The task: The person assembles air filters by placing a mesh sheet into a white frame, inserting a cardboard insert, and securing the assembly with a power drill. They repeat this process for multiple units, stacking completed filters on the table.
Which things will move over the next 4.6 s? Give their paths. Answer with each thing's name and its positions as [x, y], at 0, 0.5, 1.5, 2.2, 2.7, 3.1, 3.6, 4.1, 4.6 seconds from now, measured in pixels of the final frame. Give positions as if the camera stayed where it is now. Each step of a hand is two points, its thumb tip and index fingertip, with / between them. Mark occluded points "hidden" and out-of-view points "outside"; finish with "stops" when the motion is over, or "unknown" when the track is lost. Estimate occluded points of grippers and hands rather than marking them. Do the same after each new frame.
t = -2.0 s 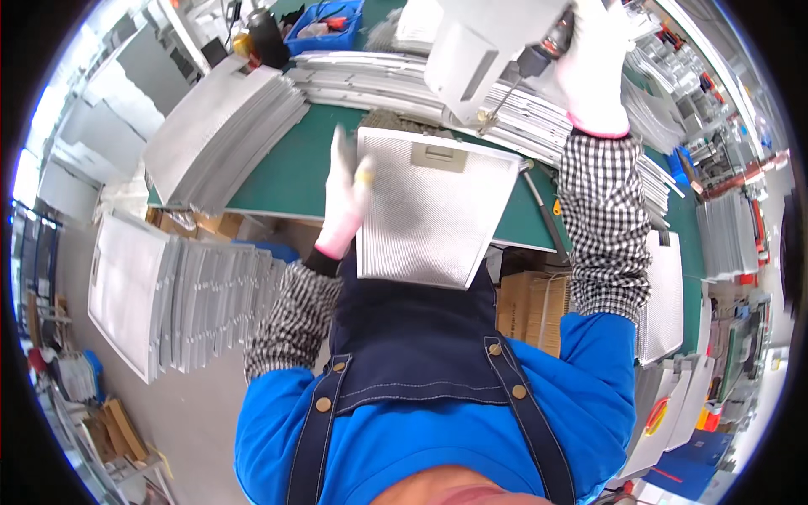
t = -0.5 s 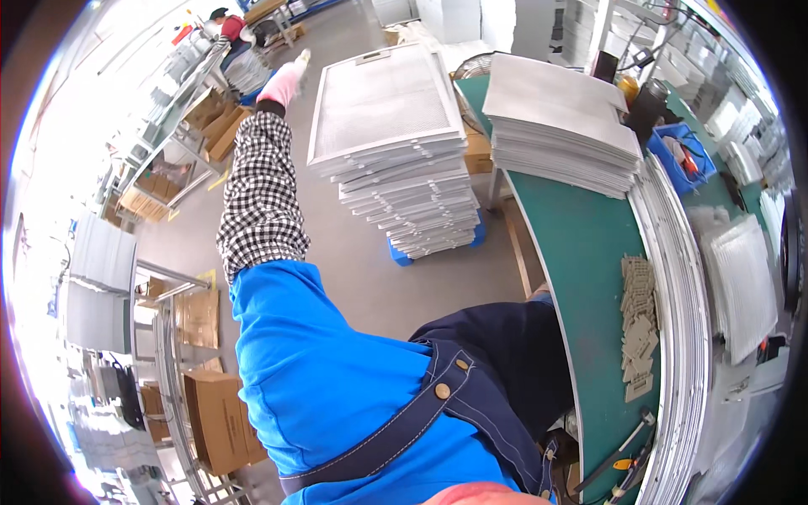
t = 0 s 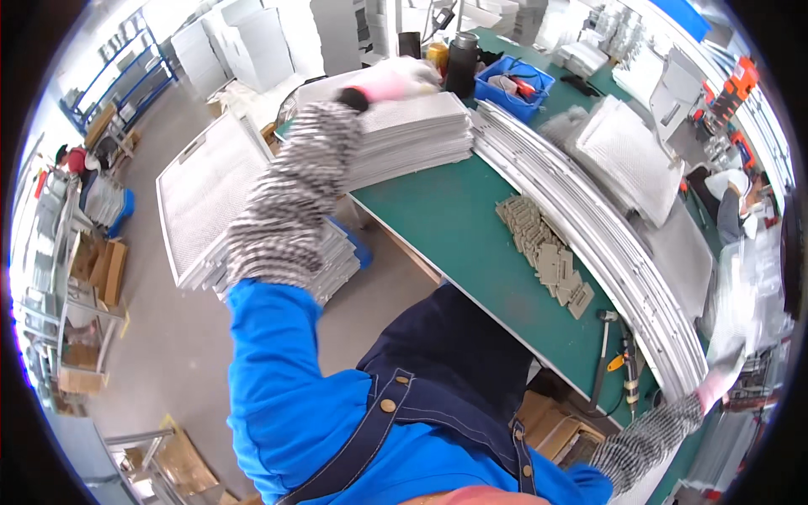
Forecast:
framed metal mesh filter: [208, 192] [208, 192] [402, 132] [572, 278] [570, 282] [570, 285] [553, 284] [550, 318] [595, 399]
small black-handled hammer: [602, 356] [602, 356] [613, 349] [624, 327] [612, 207] [560, 226] [657, 337] [615, 363] [613, 372]
left hand: [430, 90]/[437, 78] [238, 168]/[225, 142] [283, 136]/[299, 98] [541, 216]/[517, 186] [563, 202]/[536, 200] [559, 206]/[530, 193] [537, 219]/[540, 207] [515, 281]/[547, 242] [530, 473]/[570, 425]
right hand: [731, 351]/[735, 352] [712, 307]/[720, 311] [614, 348]/[621, 344] [651, 300]/[665, 267] [622, 213]/[625, 181] [601, 224]/[599, 199] [665, 322]/[673, 304] [611, 355]/[619, 340] [626, 379]/[639, 366]

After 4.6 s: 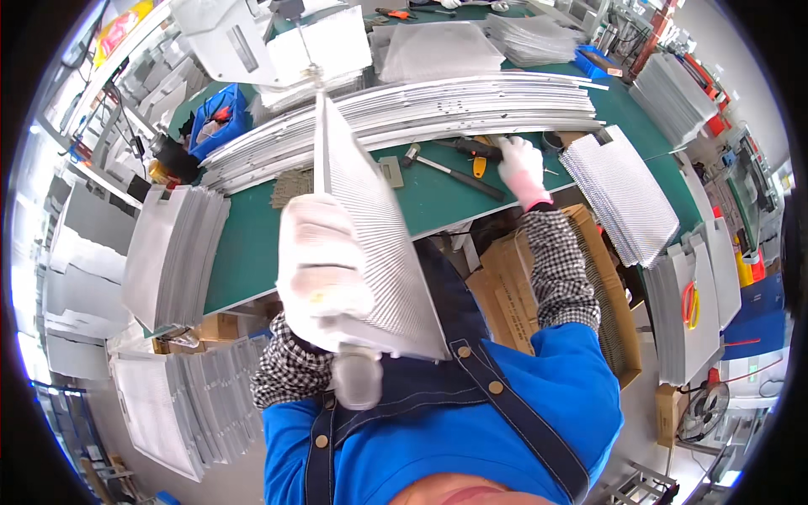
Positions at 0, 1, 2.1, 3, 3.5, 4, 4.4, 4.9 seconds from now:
framed metal mesh filter: [376, 240] [291, 211] [297, 208] [291, 211] [290, 276] [255, 259] [98, 403] [144, 413]
black corded electric screwdriver: [486, 150] [370, 59] [218, 119] [271, 141] [457, 166] [481, 154] [466, 163] [466, 163]
left hand: [404, 357]/[371, 287] [392, 177]/[361, 172] [394, 176]/[364, 173] [390, 193]/[351, 171] [255, 317]/[253, 298] [213, 334]/[196, 312] [117, 464]/[103, 457] [152, 474]/[154, 479]
right hand: [501, 160]/[496, 140] [455, 19]/[381, 3] [309, 11]/[283, 48] outside/[348, 19] [489, 166]/[473, 133] [493, 145]/[484, 122] [478, 60]/[489, 51] [482, 52]/[494, 45]

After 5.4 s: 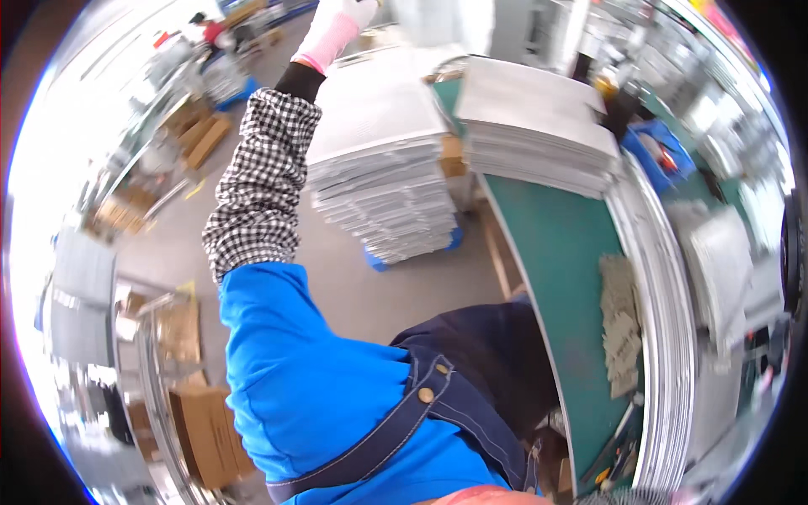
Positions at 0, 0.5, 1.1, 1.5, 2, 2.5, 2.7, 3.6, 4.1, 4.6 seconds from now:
notched metal mesh sheet: [533, 101] [521, 97] [624, 191] [582, 367] [566, 374] [561, 367] [563, 367] [567, 367] [556, 364] hidden
notched metal mesh sheet: [713, 449] hidden [674, 457] [605, 408] [581, 394] [565, 378] [570, 377] [575, 378] [562, 373] hidden
notched metal mesh sheet: [722, 271] [722, 271] [722, 271] [722, 271] [722, 271] [722, 271] [725, 278] [727, 281] [680, 291] [566, 376]
left hand: outside [600, 141]/[607, 117] [615, 37]/[646, 54] [634, 267]/[642, 296] [631, 264]/[646, 308] [622, 264]/[633, 300] [617, 264]/[629, 300] [622, 270]/[632, 307] [611, 267]/[620, 300] [615, 257]/[631, 301]

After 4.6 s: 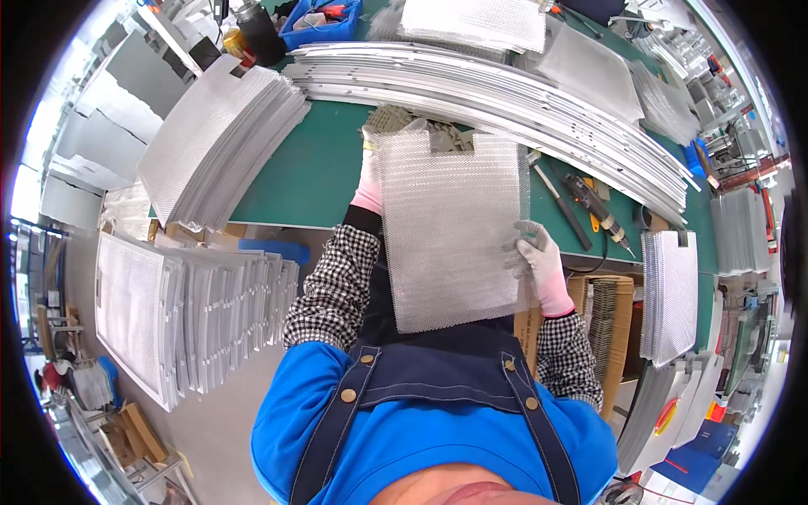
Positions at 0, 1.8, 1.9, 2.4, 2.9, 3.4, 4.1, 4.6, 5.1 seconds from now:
notched metal mesh sheet: [591, 69] [609, 76] [650, 72] [458, 227] [456, 228] [422, 217] [421, 209] [450, 223] hidden
notched metal mesh sheet: [673, 293] [673, 293] [673, 293] [673, 293] [673, 293] [673, 293] [698, 278] [475, 226] [454, 232]
left hand: [363, 126]/[420, 126] [361, 128]/[409, 128] [363, 127]/[410, 126] [365, 125]/[415, 128] [361, 126]/[419, 124] [353, 127]/[381, 123] [343, 125]/[370, 119] [359, 129]/[409, 130] [357, 127]/[418, 127]
right hand: [519, 244]/[517, 224] [640, 96]/[643, 91] [662, 126]/[665, 115] [523, 253]/[522, 231] [520, 253]/[518, 231] [609, 257]/[620, 241] [712, 296]/[721, 283] [544, 227]/[543, 208] [520, 226]/[516, 210]

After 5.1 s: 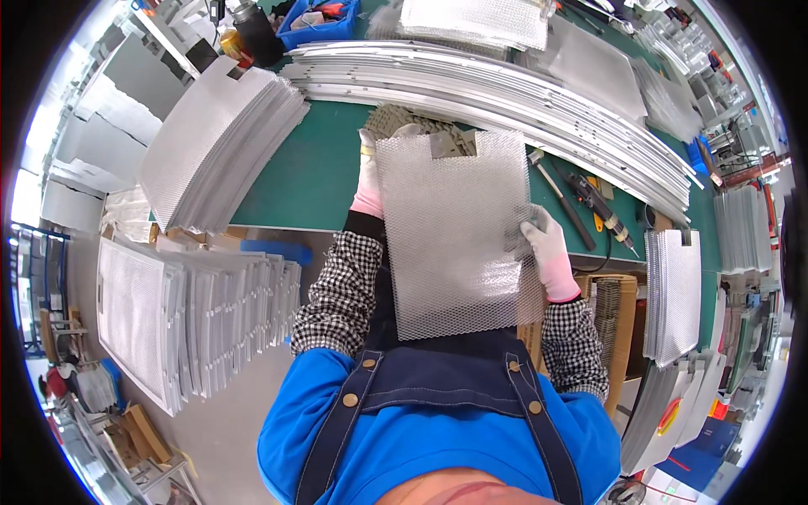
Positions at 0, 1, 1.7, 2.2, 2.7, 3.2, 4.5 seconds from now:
notched metal mesh sheet: [457, 234] [488, 194] [456, 248] [467, 244] stops
beige handle insert: hidden hidden hidden hidden [616, 198] [527, 123] [470, 170]
left hand: [357, 128]/[419, 127] [298, 165]/[388, 86] [395, 206]/[440, 163] [399, 167]/[431, 154] [397, 166]/[432, 155] [403, 174]/[435, 156] [450, 196]/[438, 172]
right hand: [523, 226]/[519, 210] [514, 239]/[516, 220] [486, 301]/[483, 295] [586, 177]/[601, 180] [618, 202]/[618, 195] [550, 147]/[545, 114] [502, 174]/[490, 164]

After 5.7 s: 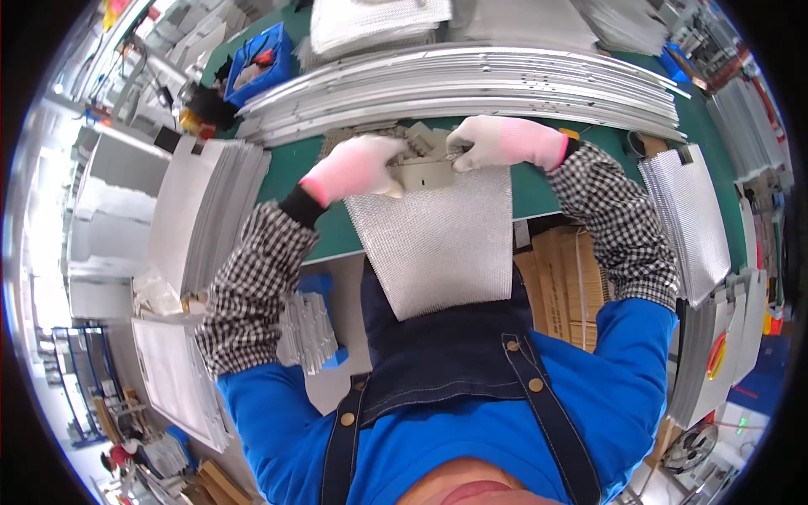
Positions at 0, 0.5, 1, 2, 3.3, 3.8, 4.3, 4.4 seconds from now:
notched metal mesh sheet: [439, 240] [429, 226] [438, 226] [438, 226] [462, 235] [444, 247] stops
beige handle insert: [423, 174] [412, 169] [421, 164] [425, 159] [475, 184] [445, 199] [438, 199] [434, 202]
long white frame strip: hidden hidden hidden [455, 63] [395, 180] [422, 185] stops
left hand: [400, 197]/[401, 167] [362, 168]/[369, 152] [354, 173]/[360, 164] [306, 160]/[303, 154] [379, 191]/[374, 181] [360, 219]/[345, 189] [340, 261]/[334, 238] [348, 249]/[343, 227]
right hand: [458, 167]/[458, 158] [466, 128]/[452, 114] [561, 84]/[556, 80] [593, 59]/[594, 57] [486, 171]/[472, 155] [534, 169]/[531, 159] [519, 183]/[522, 161] [519, 187]/[522, 168]

